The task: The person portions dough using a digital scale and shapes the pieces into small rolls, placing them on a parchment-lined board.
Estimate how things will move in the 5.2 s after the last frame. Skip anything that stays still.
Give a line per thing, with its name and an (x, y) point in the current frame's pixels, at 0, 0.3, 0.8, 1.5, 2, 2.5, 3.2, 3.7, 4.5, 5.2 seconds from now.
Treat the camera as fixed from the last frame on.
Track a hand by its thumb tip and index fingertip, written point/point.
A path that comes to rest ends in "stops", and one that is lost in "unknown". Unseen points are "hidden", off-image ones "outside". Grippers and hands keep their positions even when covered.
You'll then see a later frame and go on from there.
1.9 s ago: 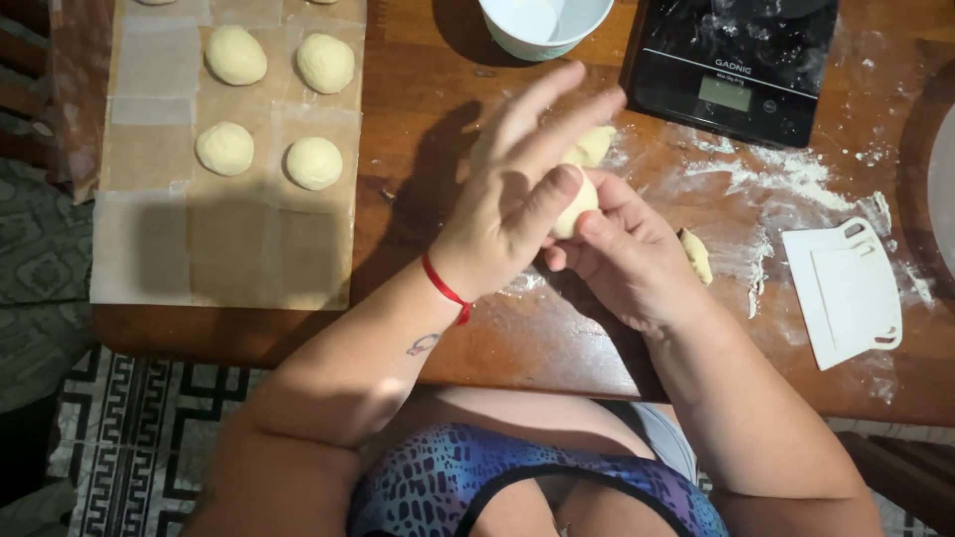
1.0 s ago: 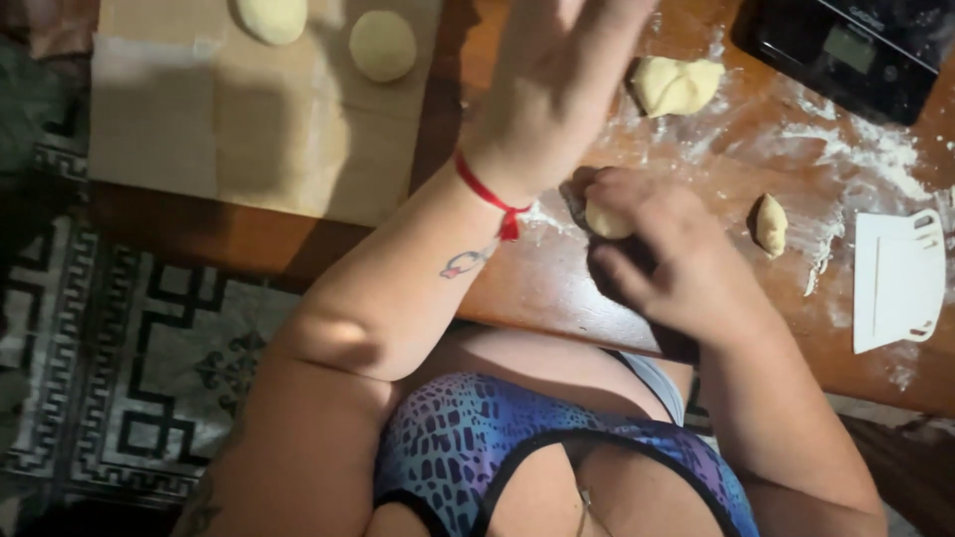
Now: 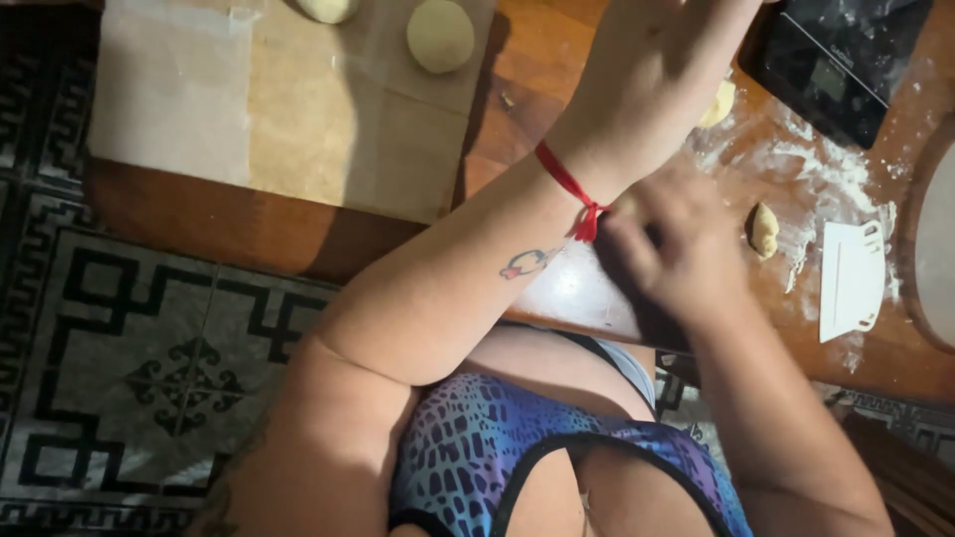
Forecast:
round pale dough ball: hidden hidden hidden (666, 206) (682, 207) (699, 208) (659, 249) hidden hidden (700, 235)
left hand: outside/(690, 49) outside/(666, 27) outside/(768, 28) (733, 9)/(760, 43) (765, 46)/(769, 87) (811, 68)/(780, 118) (826, 75)/(806, 113) (847, 72)/(842, 82) (848, 92)/(807, 110) (834, 103)/(804, 126)
right hand: (615, 217)/(630, 189) (558, 180)/(579, 173) (563, 202)/(571, 178) (673, 208)/(668, 157) (688, 211)/(679, 154) (708, 219)/(695, 152) (660, 274)/(674, 234) (678, 263)/(656, 220) (692, 207)/(720, 153) (685, 255)/(715, 206)

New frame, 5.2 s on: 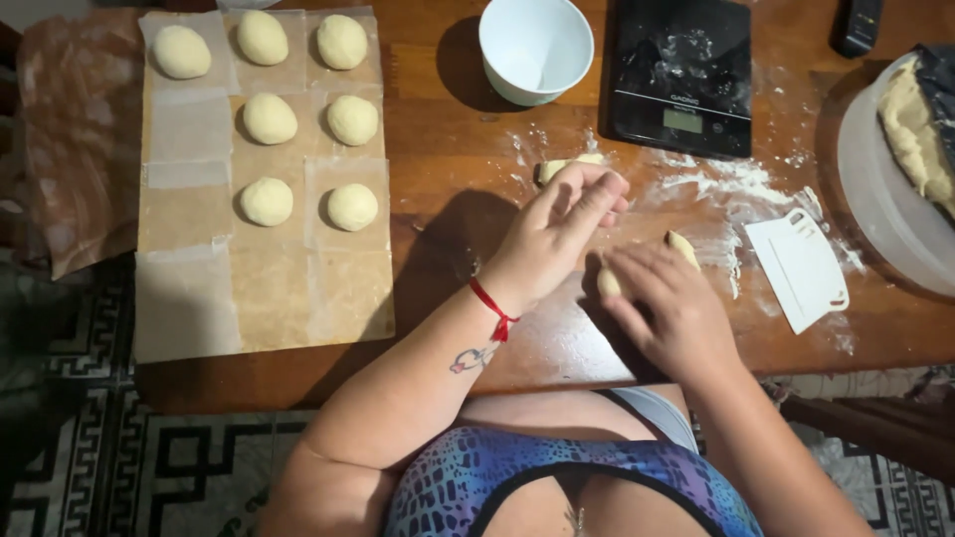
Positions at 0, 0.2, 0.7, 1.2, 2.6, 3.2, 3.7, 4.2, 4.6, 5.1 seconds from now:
round pale dough ball: (609, 283) (612, 286) (619, 292) (627, 298) (609, 301) (604, 305) (339, 224) (188, 124) (192, 125) (197, 127)
left hand: (614, 177)/(624, 188) (621, 183)/(627, 192) (625, 197)/(631, 194) (618, 196)/(618, 191) (617, 332)/(623, 281) (600, 319)/(617, 296) (330, 233)/(343, 193) (200, 141)/(176, 139) (234, 91)/(212, 113) (578, 188)/(581, 175)
right hand: (600, 304)/(605, 258) (538, 330)/(537, 291) (539, 343)/(535, 292) (665, 321)/(656, 275) (801, 287)/(810, 258) (787, 288)/(792, 260) (762, 293)/(753, 265) (711, 297)/(728, 273) (748, 286)/(748, 266) (757, 275)/(768, 255)

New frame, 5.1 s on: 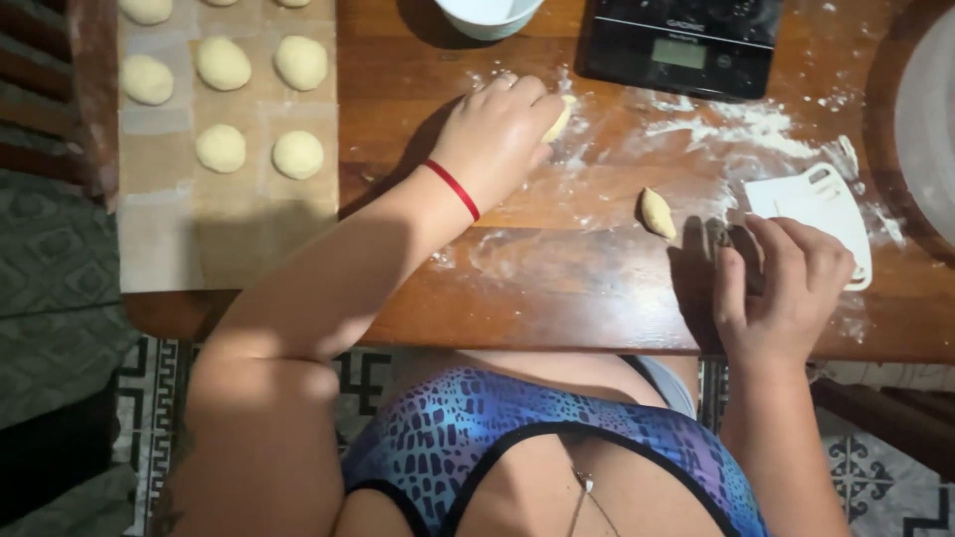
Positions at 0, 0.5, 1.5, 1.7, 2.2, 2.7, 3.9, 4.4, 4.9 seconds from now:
lumpy pale dough portion: (557, 119) (585, 194) (578, 125) (577, 115) (553, 124) (556, 141) (549, 136) (558, 146) (589, 116)
left hand: (541, 137)/(542, 122) (578, 177)/(585, 160) (566, 119)/(565, 91) (553, 108)/(566, 92) (566, 132)/(565, 92) (560, 129)/(565, 99) (568, 129)/(572, 83) (564, 129)/(581, 93) (569, 124)/(556, 105)
right hand: (733, 246)/(751, 222) (690, 212)/(700, 174) (608, 131)/(610, 104) (586, 155)/(594, 124) (552, 163)/(597, 106) (539, 173)/(586, 109) (544, 179)/(589, 118) (544, 183)/(575, 117) (601, 143)/(618, 93)

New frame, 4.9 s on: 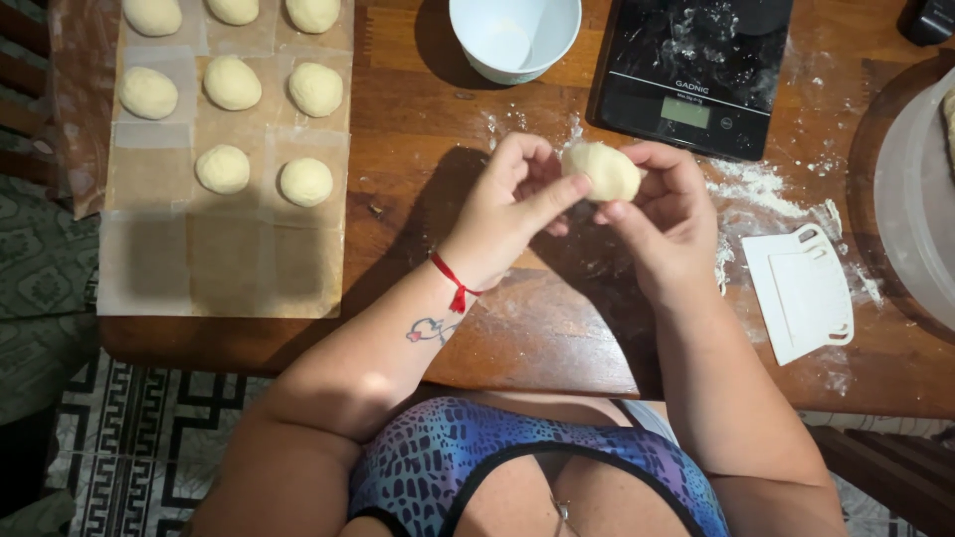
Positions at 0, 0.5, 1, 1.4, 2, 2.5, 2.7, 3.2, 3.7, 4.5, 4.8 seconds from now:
lumpy pale dough portion: (601, 172) (560, 189) (566, 193) (565, 198) (580, 197) (557, 154) (560, 168) (568, 205) (577, 244) (583, 183) (563, 193)
left hand: (586, 180)/(570, 158) (580, 182)/(586, 157) (572, 176)/(581, 168) (560, 162)/(587, 169) (467, 117)/(498, 73) (376, 99)/(439, 78) (370, 101)/(434, 81) (404, 112)/(471, 95) (524, 160)/(548, 149) (578, 176)/(575, 156) (589, 206)/(588, 168)
right hand: (613, 199)/(630, 152) (562, 232)/(603, 174) (570, 218)/(593, 182) (574, 213)/(586, 189) (576, 219)/(587, 184) (554, 168)/(553, 133) (458, 247)/(463, 241) (498, 232)/(488, 221) (588, 247)/(596, 211) (585, 216)/(625, 171) (564, 229)/(588, 190)

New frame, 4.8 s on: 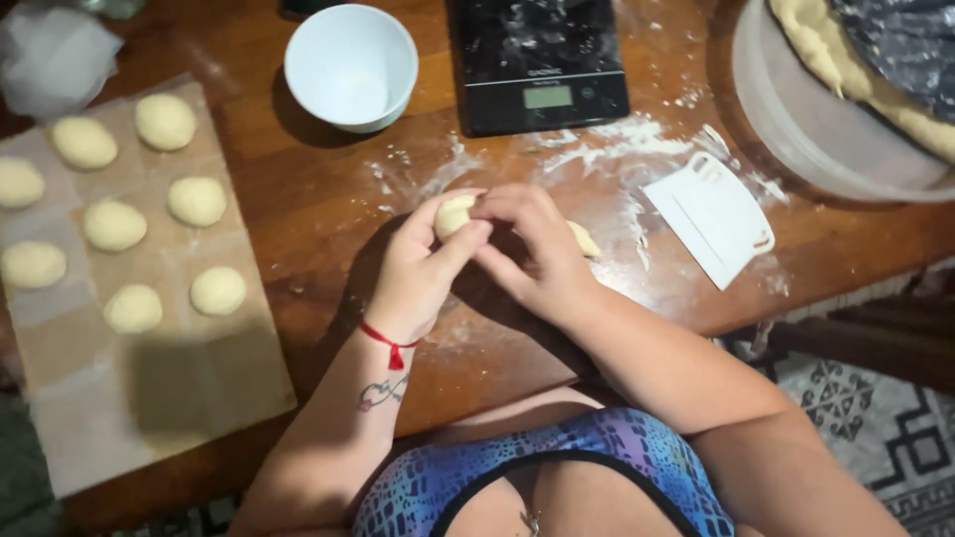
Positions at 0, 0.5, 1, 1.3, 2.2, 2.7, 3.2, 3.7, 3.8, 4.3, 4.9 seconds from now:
lumpy pale dough portion: (458, 218) (461, 210) (468, 227) (459, 229) (475, 204) (457, 226) (469, 232) (469, 238) (470, 239) (485, 198) (461, 225)
left hand: (487, 221)/(475, 185) (471, 210)/(469, 186) (448, 199)/(468, 190) (458, 208)/(464, 188) (479, 222)/(463, 174) (446, 213)/(454, 182) (452, 210)/(464, 180) (448, 210)/(464, 192) (423, 200)/(461, 180) (467, 208)/(462, 173) (458, 207)/(473, 180)
right hand: (470, 251)/(477, 208) (476, 242)/(477, 209) (479, 242)/(482, 218) (476, 253)/(482, 211) (498, 220)/(495, 198) (478, 270)/(476, 226) (484, 271)/(478, 218) (487, 263)/(480, 217) (495, 254)/(474, 216) (501, 216)/(504, 181) (475, 267)/(485, 221)

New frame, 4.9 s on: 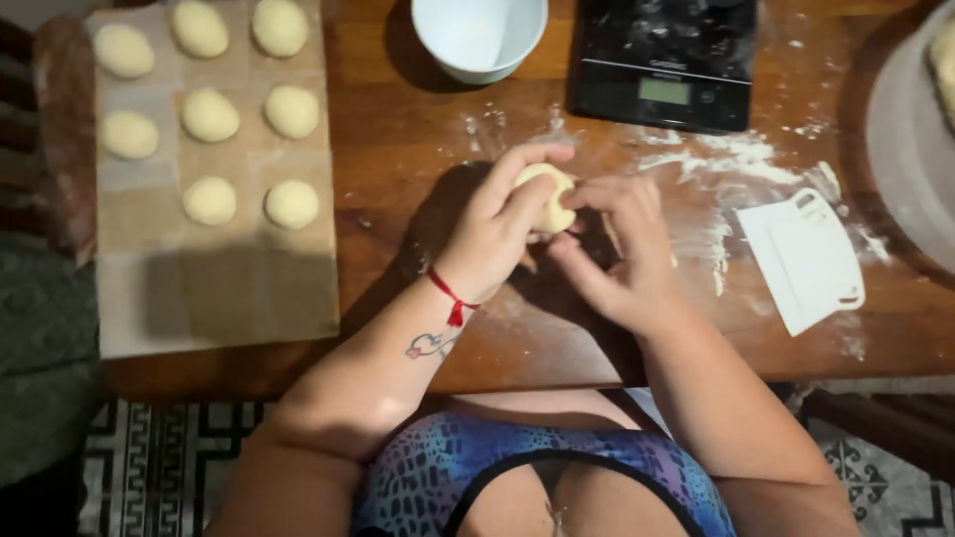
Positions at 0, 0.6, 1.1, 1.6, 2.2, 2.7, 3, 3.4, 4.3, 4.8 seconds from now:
lumpy pale dough portion: (548, 198) (557, 218) (555, 220) (551, 240) (539, 220) (545, 216) (551, 218) (552, 249) (493, 197) hidden
left hand: (551, 178)/(573, 156) (550, 172)/(580, 182) (549, 175)/(583, 194) (561, 191)/(580, 199) (546, 182)/(566, 188) (562, 202)/(568, 215) (520, 212)/(537, 102) (572, 218)/(605, 212) (265, 164)/(331, 114) (248, 146)/(325, 106)
right hand: (551, 244)/(574, 200) (564, 230)/(572, 198) (564, 231)/(575, 201) (559, 229)/(572, 198) (576, 219)/(602, 176) (553, 239)/(541, 174) (567, 226)/(532, 206) (565, 219)/(526, 241) (482, 184)/(491, 145) (442, 161)/(442, 137)

